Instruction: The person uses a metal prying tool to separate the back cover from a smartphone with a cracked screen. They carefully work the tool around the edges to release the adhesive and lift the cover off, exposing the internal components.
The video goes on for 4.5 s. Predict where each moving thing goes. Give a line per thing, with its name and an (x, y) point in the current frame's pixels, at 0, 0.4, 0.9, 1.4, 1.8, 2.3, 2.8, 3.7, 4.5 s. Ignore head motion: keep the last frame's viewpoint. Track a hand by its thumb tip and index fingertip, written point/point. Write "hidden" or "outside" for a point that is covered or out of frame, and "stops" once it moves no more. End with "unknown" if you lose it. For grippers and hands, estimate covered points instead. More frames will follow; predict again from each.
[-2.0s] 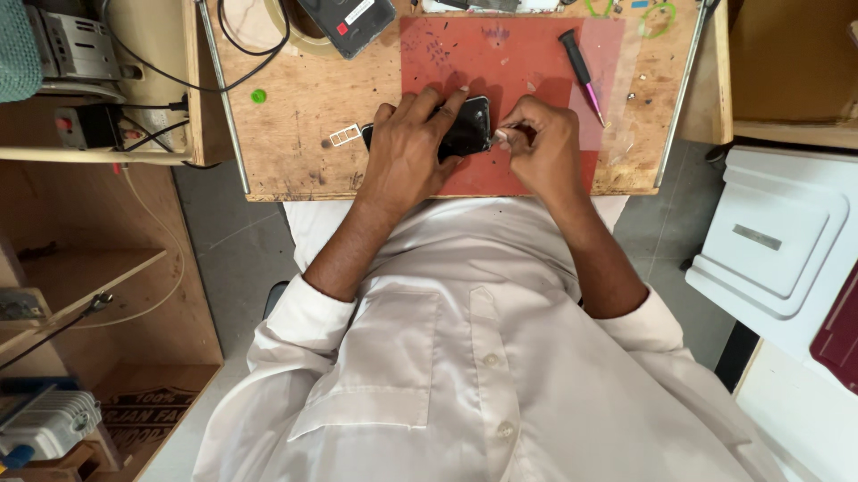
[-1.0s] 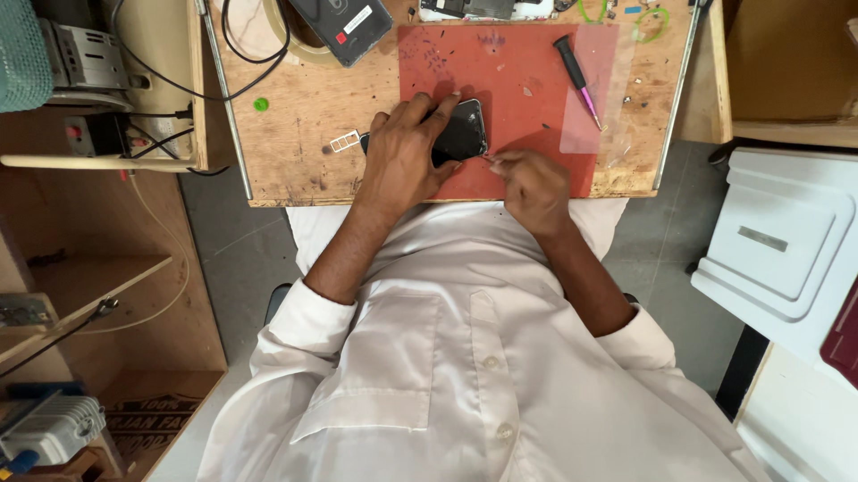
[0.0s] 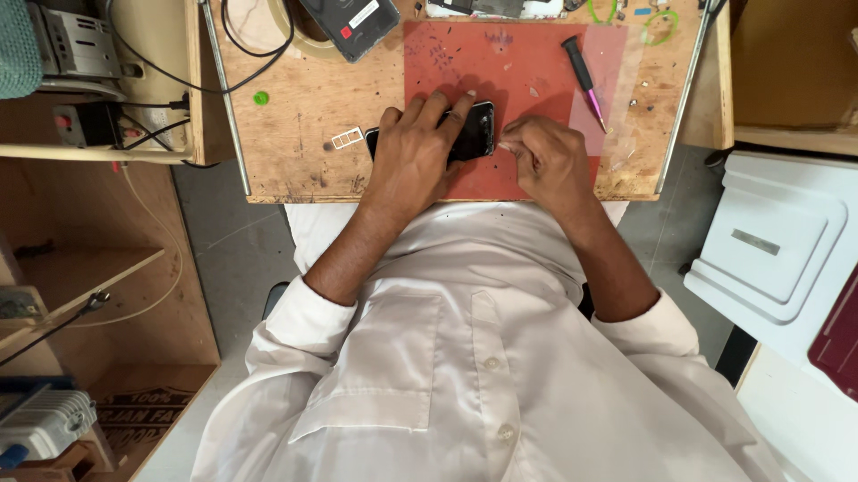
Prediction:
black smartphone with cracked screen: (432, 139) (433, 139) (436, 140) (434, 136) (435, 137) (440, 137) (451, 115) (433, 112) (440, 118)
thin metal prying tool: (503, 145) (502, 145) (498, 145) (511, 137) (504, 129) (502, 131) (504, 153) (475, 170) (487, 176)
left hand: (468, 169)/(470, 93) (473, 162)/(470, 93) (458, 154)/(475, 93) (469, 167)/(471, 89) (466, 164)/(472, 91) (460, 142)/(480, 94) (451, 153)/(495, 119) (435, 155)/(453, 76) (437, 161)/(457, 88)
right hand: (516, 142)/(510, 139) (516, 140)/(508, 137) (514, 143)/(506, 140) (524, 127)/(521, 129) (520, 124)/(512, 121) (520, 123)/(516, 123) (511, 147)/(510, 140) (495, 158)/(479, 161) (507, 171)/(487, 173)

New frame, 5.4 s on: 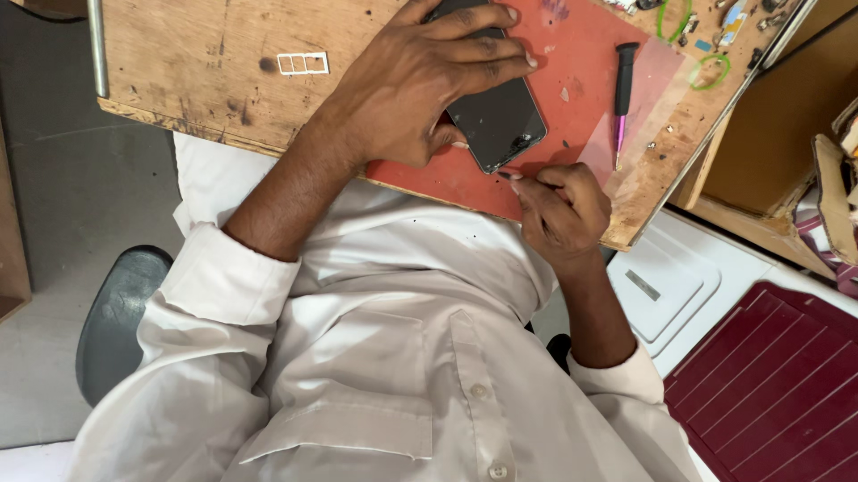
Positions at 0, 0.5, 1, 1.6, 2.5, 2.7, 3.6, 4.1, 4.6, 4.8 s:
black smartphone with cracked screen: (480, 83) (479, 82) (481, 86) (481, 86) (447, 88) (427, 88) (425, 124) (430, 126) stops
thin metal prying tool: (507, 174) (507, 172) (502, 181) (498, 182) hidden hidden (507, 141) (502, 125) (495, 113) (502, 125)
left hand: (453, 147)/(525, 66) (454, 148)/(524, 67) (454, 147)/(525, 70) (454, 148)/(524, 73) (481, 144)/(444, 17) (455, 142)/(411, 19) (457, 167)/(422, 59) (455, 168)/(426, 60) stops
right hand: (523, 177)/(522, 178) (518, 177)/(518, 175) (521, 184)/(512, 177) (513, 183)/(505, 176) (546, 169)/(541, 173) (548, 164)/(538, 163) (503, 134)/(511, 129) (507, 125)/(511, 134) (505, 113)/(509, 122) (508, 122)/(517, 132)

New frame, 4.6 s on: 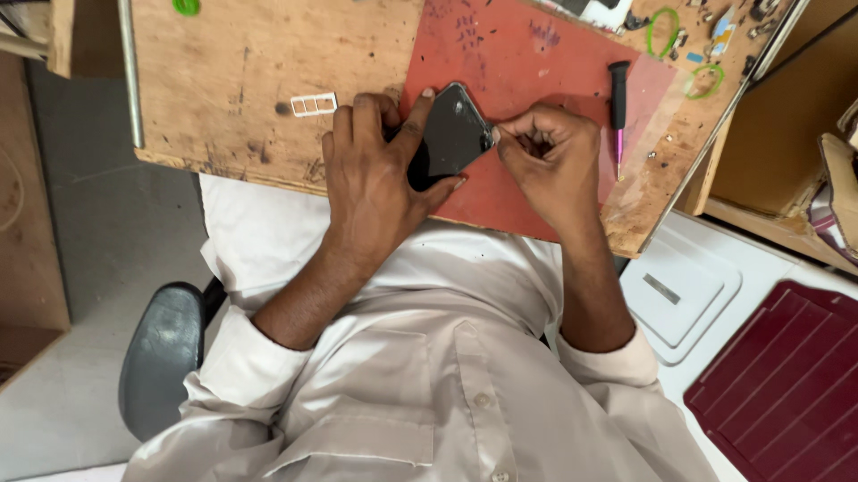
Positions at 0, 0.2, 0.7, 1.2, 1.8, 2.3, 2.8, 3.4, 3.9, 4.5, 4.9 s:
thin metal prying tool: (493, 134) (501, 145) (501, 143) (495, 139) (501, 146) (502, 149) (499, 146) (496, 139) stops
right hand: (503, 133)/(507, 141) (506, 141)/(515, 151) (506, 144)/(512, 151) (502, 136)/(503, 139) (505, 150)/(514, 146) (507, 158)/(512, 164) (506, 153)/(512, 165) (501, 155)/(505, 154) (510, 132)/(512, 135) (501, 146)/(510, 150) (502, 162)/(502, 149)

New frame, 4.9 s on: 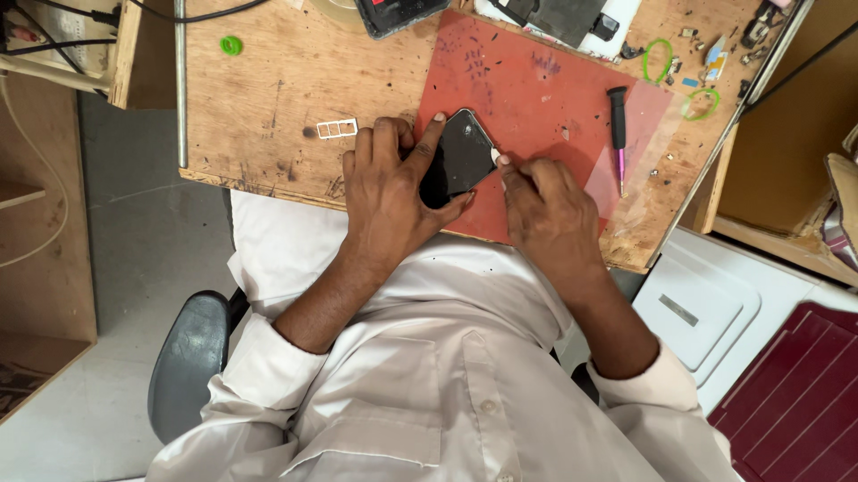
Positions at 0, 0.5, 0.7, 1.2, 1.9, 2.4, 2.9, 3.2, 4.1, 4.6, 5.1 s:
thin metal prying tool: (497, 157) (488, 143) (510, 129) (535, 143) (534, 171) (598, 188) (546, 173) (512, 164) (503, 163) stops
left hand: (466, 203)/(437, 117) (466, 206)/(439, 118) (465, 204)/(438, 117) (468, 203)/(442, 116) (500, 215)/(493, 156) (546, 176)/(548, 166) (465, 199)/(428, 124) (462, 201)/(429, 131) stops
right hand: (506, 177)/(505, 165) (496, 162)/(494, 148) (519, 148)/(516, 130) (553, 152)/(546, 132) (539, 174)/(540, 160) (597, 181)/(604, 178) (555, 170)/(560, 162) (520, 162)/(528, 156) (508, 166)/(516, 161) stops

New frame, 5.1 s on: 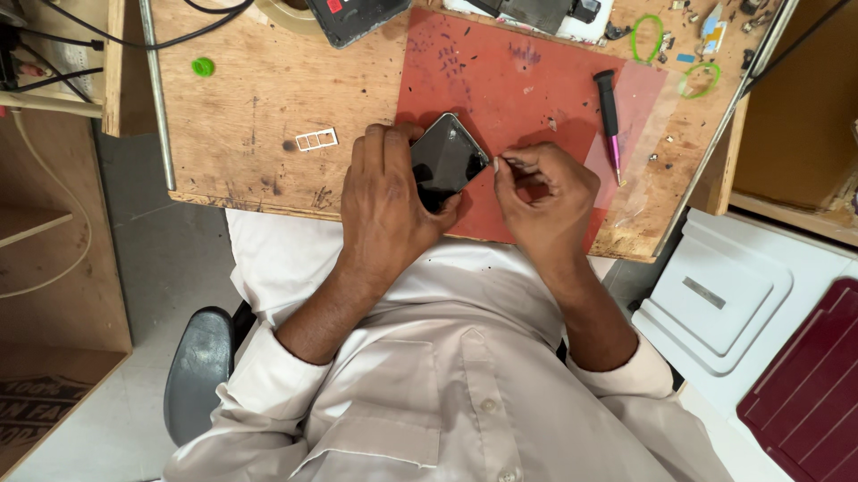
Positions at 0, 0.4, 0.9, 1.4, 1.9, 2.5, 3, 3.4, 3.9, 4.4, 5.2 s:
black smartphone with cracked screen: (430, 173) (430, 173) (432, 174) (440, 178) (459, 179) (463, 181) (458, 191) (463, 195) (460, 204) (450, 206) (448, 222)
thin metal prying tool: (495, 162) (494, 162) (492, 161) (503, 164) (532, 175) (530, 181) (514, 198) (536, 193) (511, 210) (502, 216) (486, 236)
left hand: (455, 198)/(417, 132) (455, 198)/(418, 134) (456, 201)/(420, 136) (458, 196)/(425, 117) (483, 189)/(437, 129) (491, 190)/(445, 146) (462, 211)/(431, 172) (431, 227)/(426, 180) (400, 220)/(416, 186) (386, 197)/(405, 194) (410, 225)/(413, 194)
right hand: (500, 158)/(508, 154) (500, 157)/(508, 160) (501, 148)/(509, 157) (516, 153)/(516, 152) (546, 165)/(550, 154) (539, 180)/(548, 171) (520, 191)/(531, 186) (519, 190)/(525, 187) (523, 202)/(529, 204) (531, 220)/(518, 210) (494, 226)/(499, 230)

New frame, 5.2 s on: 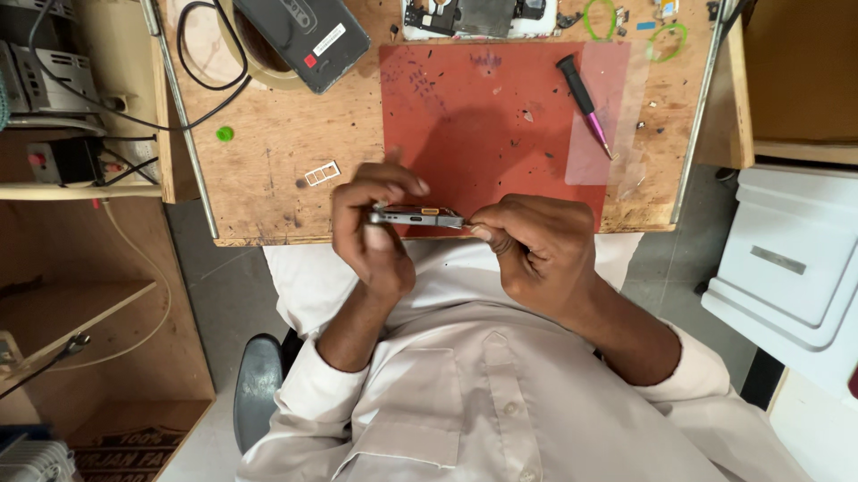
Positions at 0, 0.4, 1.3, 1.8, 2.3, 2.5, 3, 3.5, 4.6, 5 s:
thin metal prying tool: (469, 228) (466, 228) (463, 217) (452, 213) (447, 211) (446, 213) (439, 212) (435, 213) (424, 239) (424, 249)
left hand: (382, 226)/(392, 200) (466, 224)/(432, 239) (455, 201)/(420, 219) (450, 204)/(422, 215) (451, 208)/(419, 217) (456, 208)/(420, 217) (455, 208)/(416, 217) (455, 210)/(414, 215) (437, 234)/(390, 253) (441, 238)/(392, 258)
right hand: (477, 217)/(480, 220) (473, 222)/(478, 223) (473, 215)/(483, 212) (461, 212)/(466, 202) (457, 215)/(461, 204) (455, 216)/(460, 201) (449, 211)/(453, 199) (446, 208)/(450, 198) (466, 246)/(443, 216) (471, 261)/(461, 246)

